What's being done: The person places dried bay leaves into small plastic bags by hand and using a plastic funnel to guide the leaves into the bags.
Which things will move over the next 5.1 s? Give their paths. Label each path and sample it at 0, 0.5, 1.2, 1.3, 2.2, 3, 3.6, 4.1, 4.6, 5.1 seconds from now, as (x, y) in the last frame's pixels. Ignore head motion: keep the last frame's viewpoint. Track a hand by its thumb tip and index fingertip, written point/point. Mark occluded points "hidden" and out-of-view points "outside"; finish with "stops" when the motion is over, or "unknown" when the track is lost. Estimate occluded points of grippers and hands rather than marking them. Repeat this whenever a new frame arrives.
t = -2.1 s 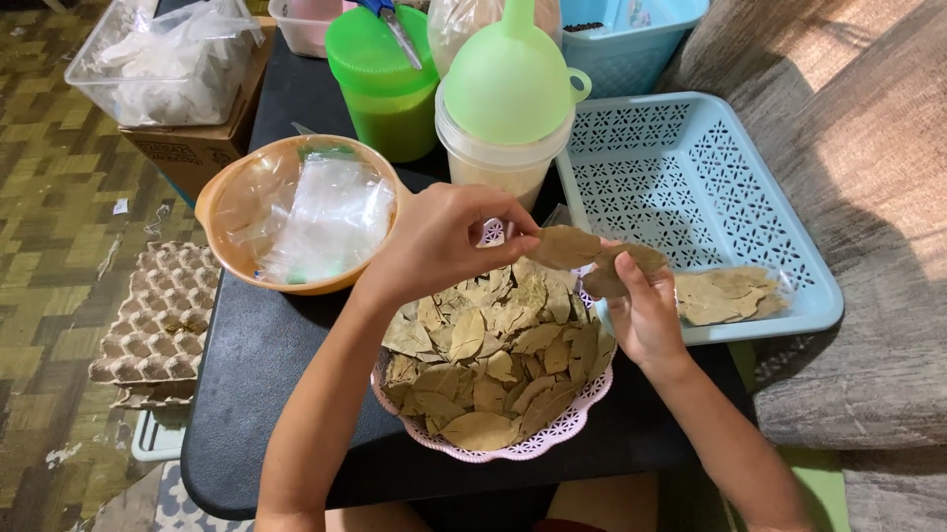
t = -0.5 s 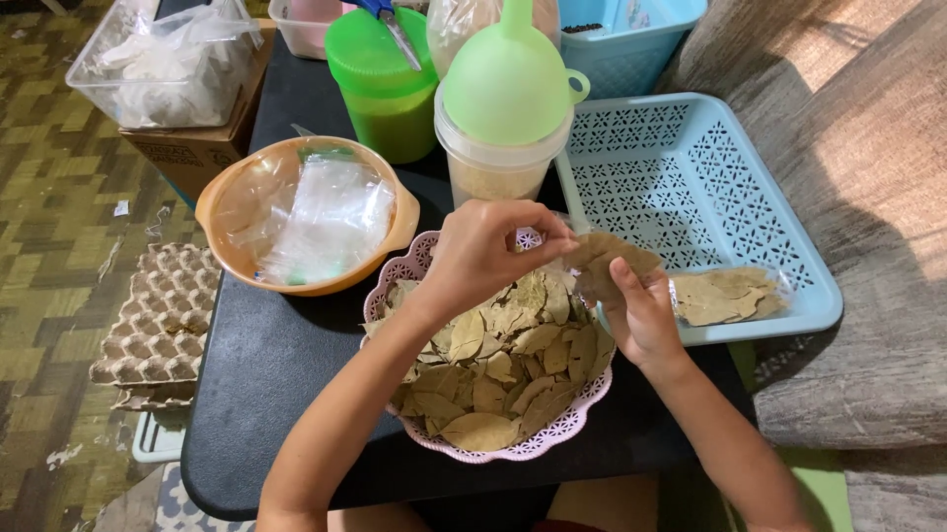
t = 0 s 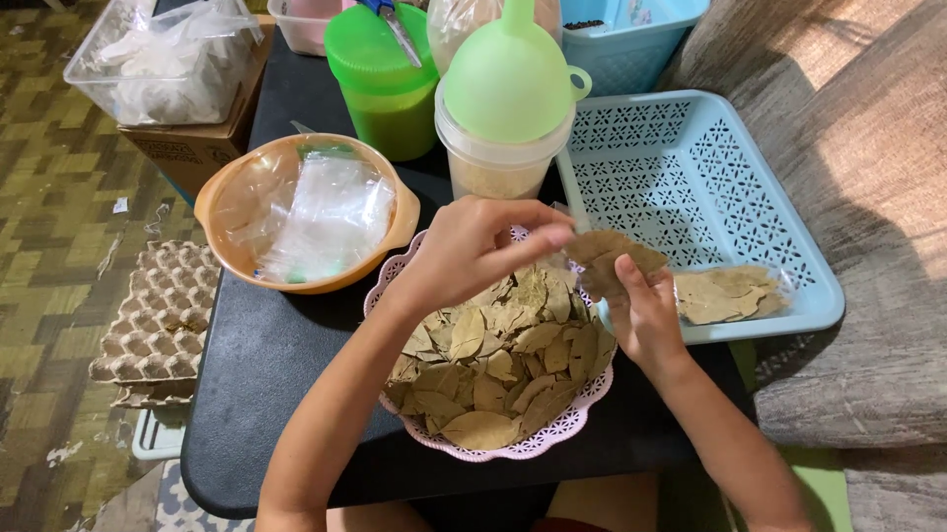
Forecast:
dried bay leaf: hidden hidden hidden hidden hidden (516, 292) (501, 281) (500, 192) (542, 230) (559, 252)
left hand: (569, 237)/(572, 230) (556, 245)/(566, 236) (409, 306)/(422, 270) (406, 305)/(423, 270) (488, 260)/(486, 257) (495, 309)/(522, 273) (491, 267)/(508, 244) (476, 189)/(476, 167) (527, 226)/(525, 209) (538, 247)/(539, 233)
right hand: (623, 253)/(605, 257) (625, 254)/(613, 251) (629, 254)/(620, 254) (629, 255)/(623, 255) (627, 254)/(617, 256) (629, 254)/(620, 253) (624, 254)/(619, 255) (634, 248)/(626, 256) (627, 246)/(619, 254) (618, 248)/(599, 251)

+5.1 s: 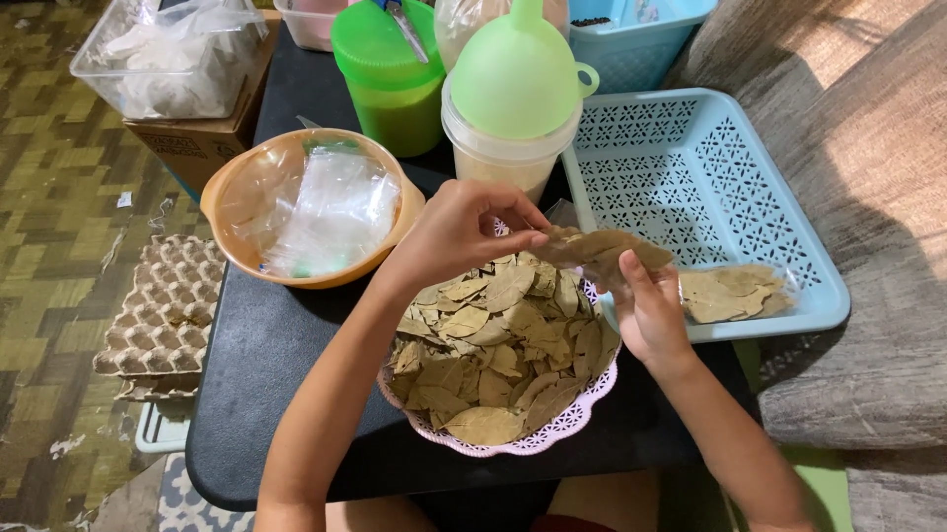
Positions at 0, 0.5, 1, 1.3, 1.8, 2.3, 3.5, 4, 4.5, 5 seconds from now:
dried bay leaf: hidden hidden hidden hidden hidden (444, 272) (553, 219) (563, 223) (574, 229) (573, 225)
left hand: (546, 242)/(547, 228) (550, 249)/(556, 239) (560, 240)/(550, 244) (542, 232)/(531, 241) (445, 283)/(452, 268) (457, 260)/(468, 255) (527, 214)/(528, 208) (533, 219)/(534, 211) (548, 225)/(548, 218) (543, 221)/(542, 219)

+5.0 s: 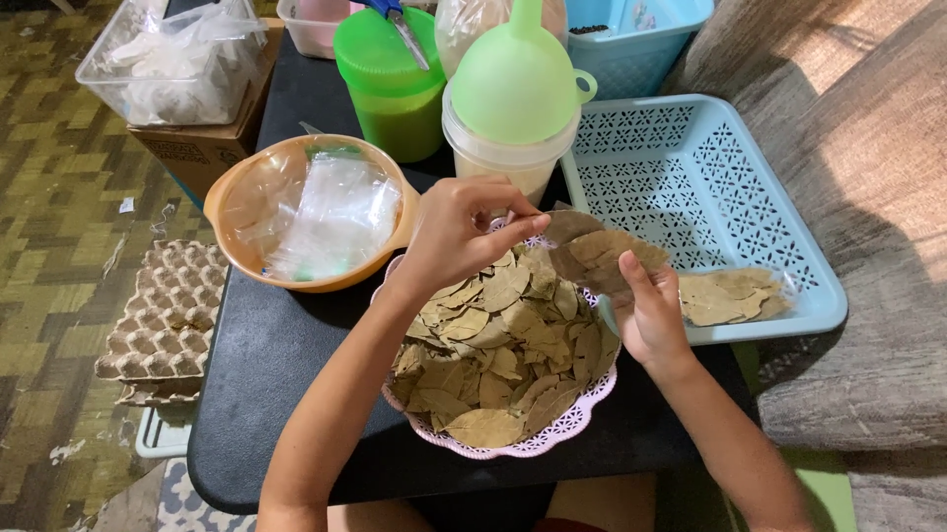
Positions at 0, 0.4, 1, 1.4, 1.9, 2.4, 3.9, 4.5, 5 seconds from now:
dried bay leaf: (571, 228) (573, 232) (582, 233) (581, 240) (583, 231) (595, 235) (595, 214) (596, 210) hidden
left hand: (542, 223)/(540, 221) (548, 229)/(544, 233) (559, 251)/(554, 242) (562, 275)/(560, 261) (567, 259)/(557, 240) (568, 246)/(573, 223) (576, 249)/(570, 199) (569, 239)/(571, 180) (570, 246)/(583, 190)
right hand: (628, 247)/(612, 249) (625, 251)/(610, 245) (631, 253)/(614, 246) (630, 257)/(614, 248) (629, 247)/(606, 247) (634, 247)/(611, 242) (645, 247)/(629, 249) (647, 247)/(632, 240) (647, 244)/(631, 237)

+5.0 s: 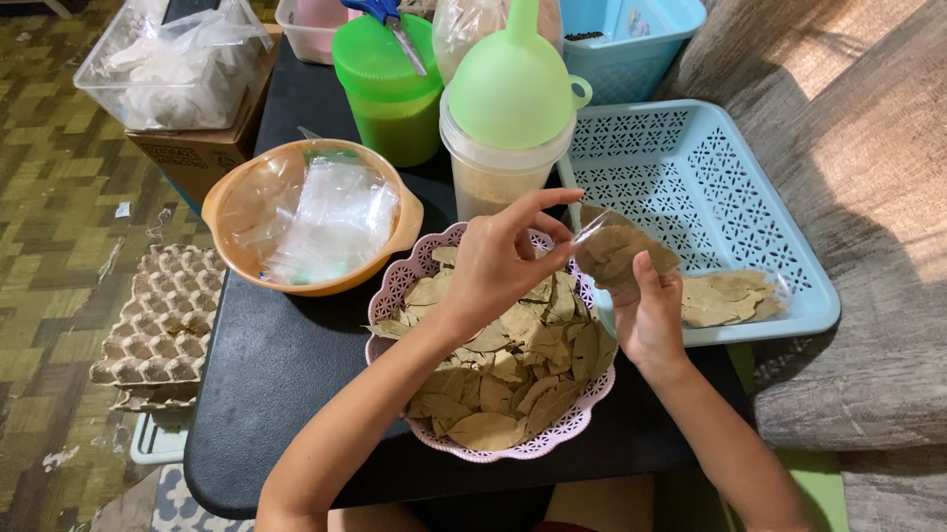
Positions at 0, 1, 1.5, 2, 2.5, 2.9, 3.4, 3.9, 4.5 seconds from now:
small clear plastic bag of bay leaves: (621, 250) (617, 256) (617, 255) (618, 257) (620, 258) (619, 258) (617, 260) (610, 270) (607, 270)
left hand: (567, 249)/(580, 194) (557, 242)/(570, 220) (558, 240)/(583, 211) (552, 255)/(568, 250) (578, 269)/(576, 245) (577, 267)/(580, 249) (568, 242)/(575, 244) (559, 259)/(558, 253) (561, 256)/(557, 248)
right hand: (643, 247)/(628, 241) (646, 252)/(627, 248) (646, 252)/(628, 246) (650, 247)/(629, 241) (645, 252)/(625, 244) (642, 254)/(625, 244) (645, 252)/(623, 248) (632, 254)/(607, 259) (633, 256)/(614, 255)

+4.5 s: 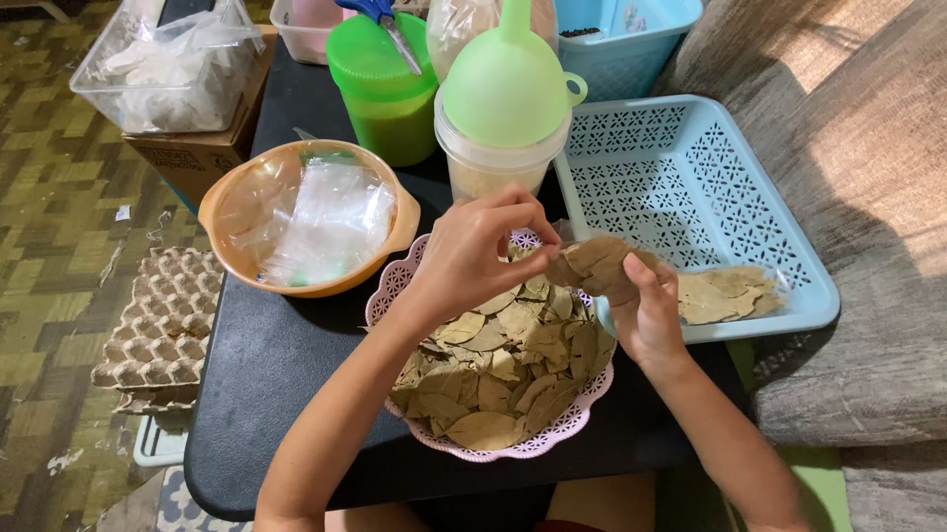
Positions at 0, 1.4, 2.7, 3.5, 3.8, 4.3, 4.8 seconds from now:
small clear plastic bag of bay leaves: (604, 266) (604, 263) (605, 272) (604, 255) (602, 266) (606, 267) (611, 247)
left hand: (556, 253)/(553, 244) (570, 230)/(566, 224) (601, 290)/(600, 266) (604, 273)/(600, 262) (598, 283)/(592, 274) (606, 283)/(606, 270) (612, 264)/(609, 253)
right hand: (630, 252)/(611, 251) (617, 257)/(595, 248) (657, 323)/(645, 210) (607, 263)/(618, 270) (641, 259)/(634, 239) (636, 252)/(639, 242) (725, 272)/(799, 225)

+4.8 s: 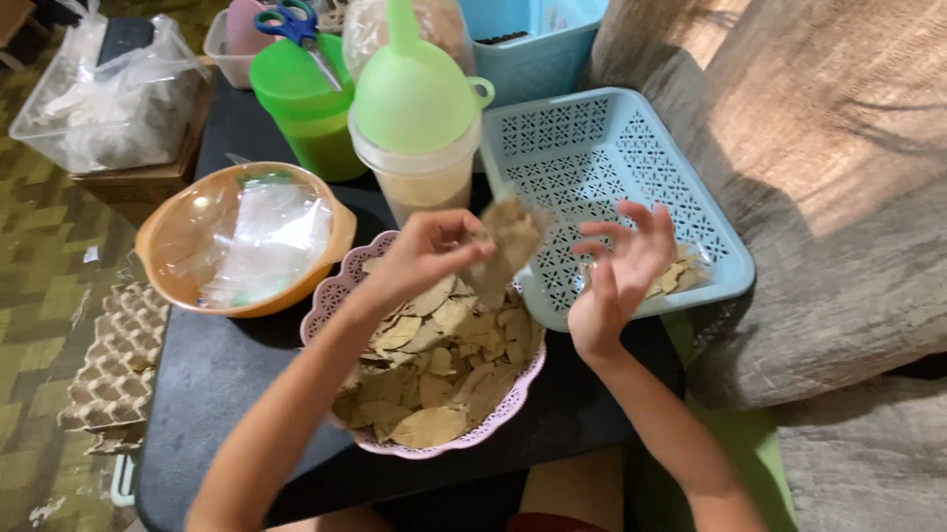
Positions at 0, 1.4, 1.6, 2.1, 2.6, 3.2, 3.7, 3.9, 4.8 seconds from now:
small clear plastic bag of bay leaves: (506, 245) (668, 270) (650, 271) stops
empty small clear plastic bag: hidden hidden hidden hidden hidden (269, 214) (489, 260) (499, 273) (484, 267)
left hand: (499, 261)/(499, 251) (672, 264)/(677, 234) (666, 254)/(667, 229) (500, 265)/(504, 255) (271, 242)/(250, 227) (288, 200)/(286, 192) (471, 275)/(465, 268) (487, 294)/(479, 281) (448, 252)/(454, 258)
right hand: (602, 258)/(666, 208) (538, 385)/(510, 370) (530, 378)/(504, 364) (496, 340)/(492, 335) (486, 320)/(488, 318) (499, 299)/(497, 296) (491, 276)/(498, 235) (505, 273)/(516, 273) (511, 270)/(509, 256)

